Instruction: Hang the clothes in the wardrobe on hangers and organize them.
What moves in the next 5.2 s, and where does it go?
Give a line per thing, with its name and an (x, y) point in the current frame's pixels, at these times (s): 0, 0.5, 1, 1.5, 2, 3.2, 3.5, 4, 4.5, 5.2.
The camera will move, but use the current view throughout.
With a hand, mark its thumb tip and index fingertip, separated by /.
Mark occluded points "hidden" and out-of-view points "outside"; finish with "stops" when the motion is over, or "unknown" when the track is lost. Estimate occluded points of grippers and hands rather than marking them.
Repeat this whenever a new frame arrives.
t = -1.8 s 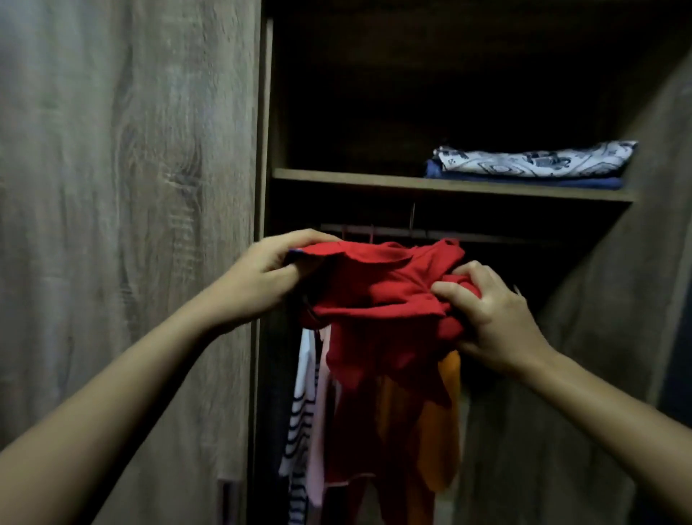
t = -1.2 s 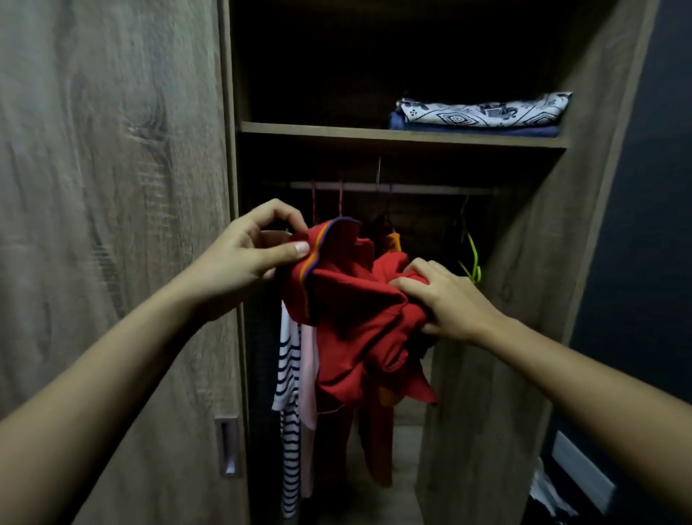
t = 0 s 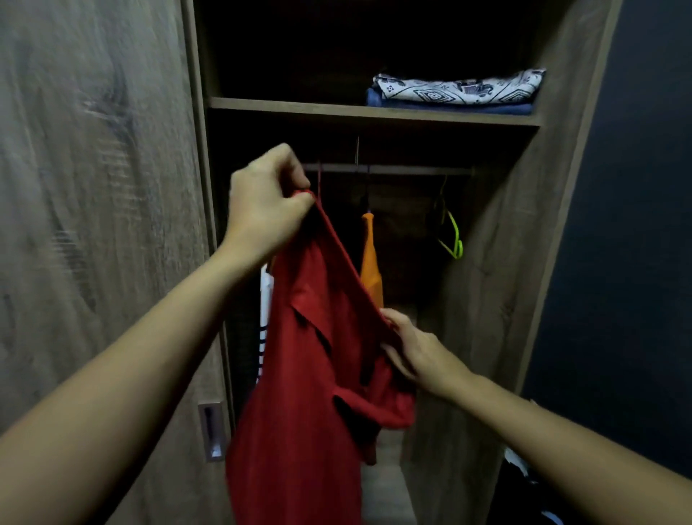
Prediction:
red polo shirt with yellow trim: (314, 384) (343, 413) (480, 397) (505, 362) (510, 348) (482, 383) (459, 393) (439, 435) (443, 434) (384, 443)
lime green plastic hanger: (452, 235) (452, 235) (452, 235) (453, 235) (468, 220) (391, 264) (354, 309) (387, 306) (400, 303) (400, 315)
left hand: (296, 200)/(300, 196) (269, 304)/(305, 303) (422, 293)/(430, 288) (465, 215)/(448, 221) (483, 200)/(473, 216) (343, 269)/(347, 267) (300, 309)/(308, 315) (330, 306)/(330, 284) (316, 426)/(343, 393) (326, 332)/(315, 296)
right hand: (384, 346)/(373, 311) (436, 342)/(403, 314) (498, 281)/(480, 270) (516, 281)/(500, 262) (516, 283)/(501, 262) (483, 292)/(482, 280) (478, 287)/(470, 272) (398, 277)/(411, 272) (415, 274)/(425, 269) (415, 296)/(428, 302)

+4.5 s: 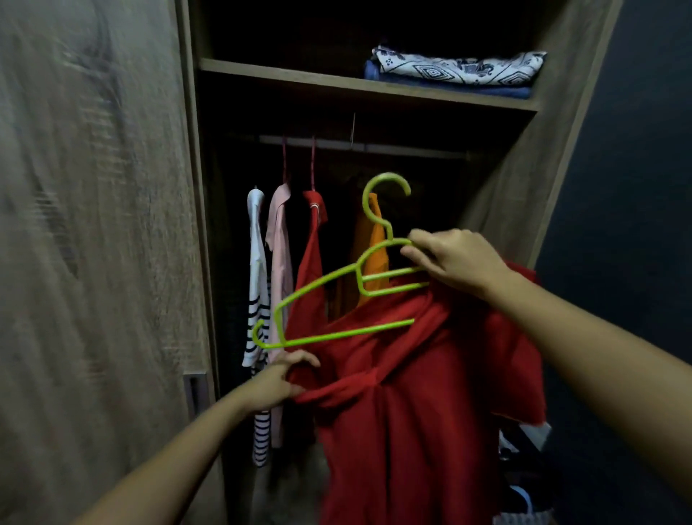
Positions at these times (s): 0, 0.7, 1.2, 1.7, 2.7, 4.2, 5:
red polo shirt with yellow trim: (422, 406) (364, 413) (353, 407) (323, 392) (328, 370) (404, 258) (422, 279)
lime green plastic hanger: (387, 279) (387, 292) (366, 282) (338, 267) (369, 246) (409, 160) (422, 186)
red shirt with white trim: (308, 281) (308, 281) (308, 281) (308, 281) (308, 281) (330, 257) (319, 273)
left hand: (300, 397)/(327, 367) (313, 305)/(303, 269) (276, 271)/(278, 272) (249, 251)/(255, 252) (317, 235)/(307, 238) (326, 222)/(317, 193) (326, 222)/(311, 201)
right hand: (404, 251)/(414, 248) (403, 274)/(414, 281) (399, 265)/(402, 272) (419, 258)/(418, 284) (378, 256)/(370, 256) (406, 173)/(400, 183) (438, 198)/(443, 206)

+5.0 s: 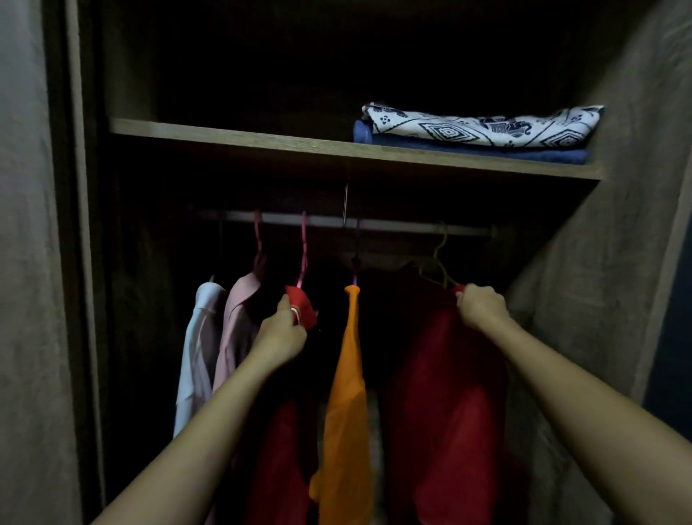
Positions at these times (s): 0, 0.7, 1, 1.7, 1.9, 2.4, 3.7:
red polo shirt with yellow trim: (446, 411) (461, 420) (487, 423) stops
orange shirt: (346, 411) (357, 433) (385, 419) (385, 419) (385, 419) (385, 419) hidden
wooden sliding wardrobe door: (30, 271) (30, 271) (30, 271) (30, 271) (30, 271) outside (285, 495)
left hand: (305, 327)/(287, 295) (378, 321)/(366, 285) (357, 296)/(327, 267) (266, 322)/(258, 291) (189, 386)/(191, 342) outside/(61, 459) (412, 517)/(435, 466)
right hand: (461, 290)/(468, 299) (475, 307)/(473, 279) (417, 296)/(425, 268) (326, 422)/(323, 374) outside/(225, 507) outside outside

